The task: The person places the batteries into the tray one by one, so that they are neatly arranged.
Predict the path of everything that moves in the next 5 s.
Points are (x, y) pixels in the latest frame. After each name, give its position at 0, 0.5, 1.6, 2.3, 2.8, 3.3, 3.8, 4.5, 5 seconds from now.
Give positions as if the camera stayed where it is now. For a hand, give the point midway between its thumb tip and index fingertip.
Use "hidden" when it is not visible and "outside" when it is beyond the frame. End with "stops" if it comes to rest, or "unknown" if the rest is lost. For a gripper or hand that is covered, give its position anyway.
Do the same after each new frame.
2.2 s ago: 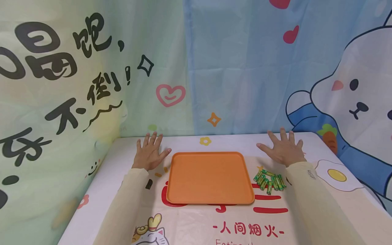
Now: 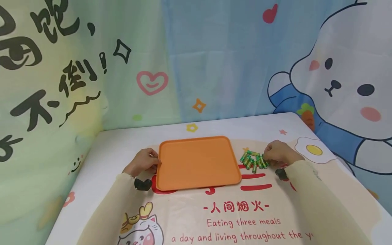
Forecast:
green battery: (265, 161) (263, 162) (209, 148) (179, 158) (167, 160) (162, 160) stops
right hand: (268, 157) (267, 156) (212, 147) (183, 154) (172, 155) (166, 157) (166, 157) (165, 156) (169, 153)

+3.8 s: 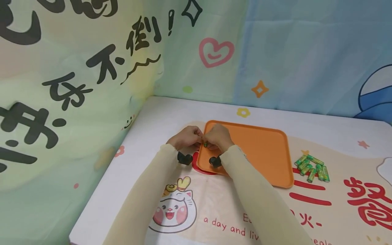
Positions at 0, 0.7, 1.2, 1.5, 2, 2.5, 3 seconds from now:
right hand: (211, 141) (210, 140) (216, 138) (218, 139) (216, 140) (217, 139) (241, 137)

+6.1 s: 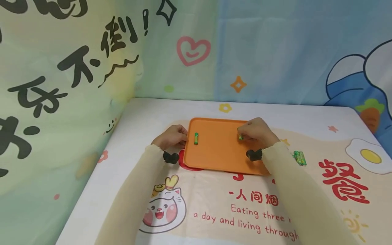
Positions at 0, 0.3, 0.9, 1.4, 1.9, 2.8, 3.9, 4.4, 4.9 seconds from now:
green battery: (241, 137) (229, 137) (213, 139) (204, 139) (200, 140) stops
right hand: (248, 133) (238, 134) (220, 136) (211, 136) (206, 137) (205, 137) (204, 136) (206, 136) (210, 135)

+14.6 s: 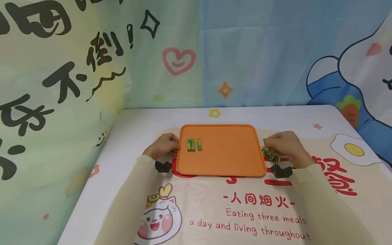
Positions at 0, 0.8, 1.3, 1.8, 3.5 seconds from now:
green battery: (266, 144) (220, 142) (208, 145) (204, 145) (199, 145)
right hand: (269, 144) (226, 141) (213, 143) (211, 143) unknown

